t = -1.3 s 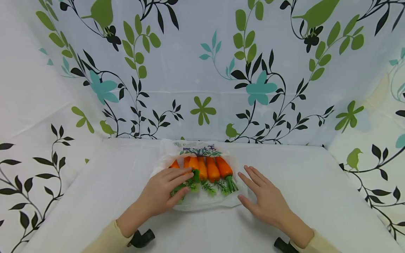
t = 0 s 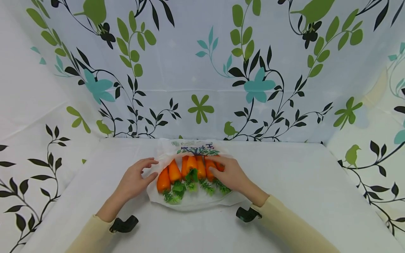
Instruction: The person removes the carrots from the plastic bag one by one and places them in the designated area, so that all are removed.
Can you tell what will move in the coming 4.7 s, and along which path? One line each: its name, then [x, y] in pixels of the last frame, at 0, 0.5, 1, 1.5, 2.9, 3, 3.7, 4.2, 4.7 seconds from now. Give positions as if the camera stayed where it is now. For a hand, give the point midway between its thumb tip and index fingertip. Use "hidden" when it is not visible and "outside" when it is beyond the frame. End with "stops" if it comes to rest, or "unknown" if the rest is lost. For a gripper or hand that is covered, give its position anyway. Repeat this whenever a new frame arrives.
orange carrot with broad leaves: [192, 165] [192, 165] [193, 164] [196, 164] [200, 168] [203, 168] [238, 161] [251, 164] [252, 166]
right hand: [204, 163] [196, 161] [188, 163] [186, 166] [198, 172] [202, 172] [236, 164] [248, 164] [249, 166]

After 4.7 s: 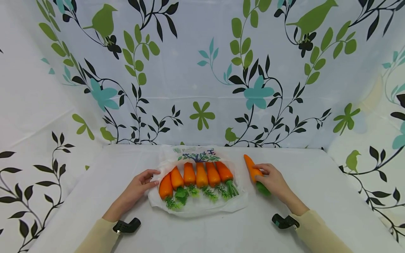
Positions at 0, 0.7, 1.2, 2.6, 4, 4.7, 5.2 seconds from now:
right hand: [250, 171] [250, 171] [252, 168] [222, 172] [218, 178] stops

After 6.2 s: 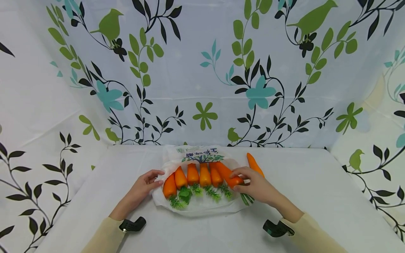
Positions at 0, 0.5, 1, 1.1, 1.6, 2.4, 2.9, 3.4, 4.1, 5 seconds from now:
dark orange carrot with green stalks: [230, 176] [239, 175] [258, 172] [262, 172] [274, 168] [271, 172] [266, 170] stops
right hand: [228, 182] [240, 186] [258, 181] [260, 179] [270, 174] [268, 177] [264, 175] [264, 175] [262, 170] [230, 172]

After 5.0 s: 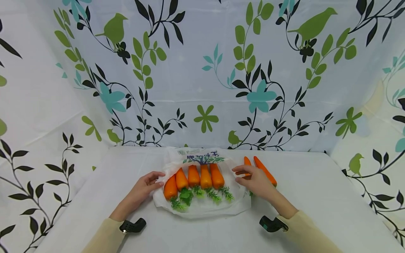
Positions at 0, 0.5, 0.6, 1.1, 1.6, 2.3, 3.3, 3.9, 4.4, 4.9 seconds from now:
orange carrot with feathery leaves: [216, 176] [216, 176] [216, 176] [216, 176] [217, 175] [217, 175] [224, 177] [238, 176] [253, 179] [271, 179]
right hand: [231, 175] [221, 174] [220, 175] [212, 179] [209, 181] [211, 181] [221, 183] [236, 183] [252, 185] [268, 185]

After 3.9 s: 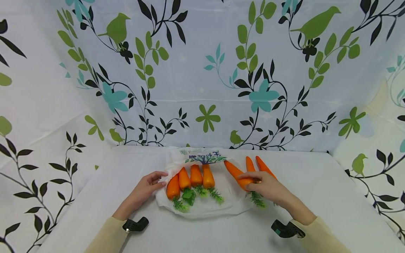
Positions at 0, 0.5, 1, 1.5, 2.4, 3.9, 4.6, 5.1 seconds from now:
orange carrot with feathery leaves: [240, 176] [255, 178] [273, 178] [287, 174] [286, 179] [278, 176] stops
right hand: [238, 182] [254, 185] [270, 185] [284, 180] [283, 183] [276, 183] [280, 181] [279, 178]

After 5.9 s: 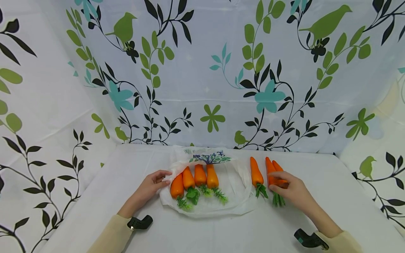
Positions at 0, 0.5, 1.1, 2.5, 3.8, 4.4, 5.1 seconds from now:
light orange carrot with feathery leaves: [212, 176] [212, 176] [212, 176] [212, 177] [213, 181] [218, 183] [232, 179]
right hand: [265, 180] [249, 185] [234, 180] [207, 178] [211, 184] [217, 185] [233, 183]

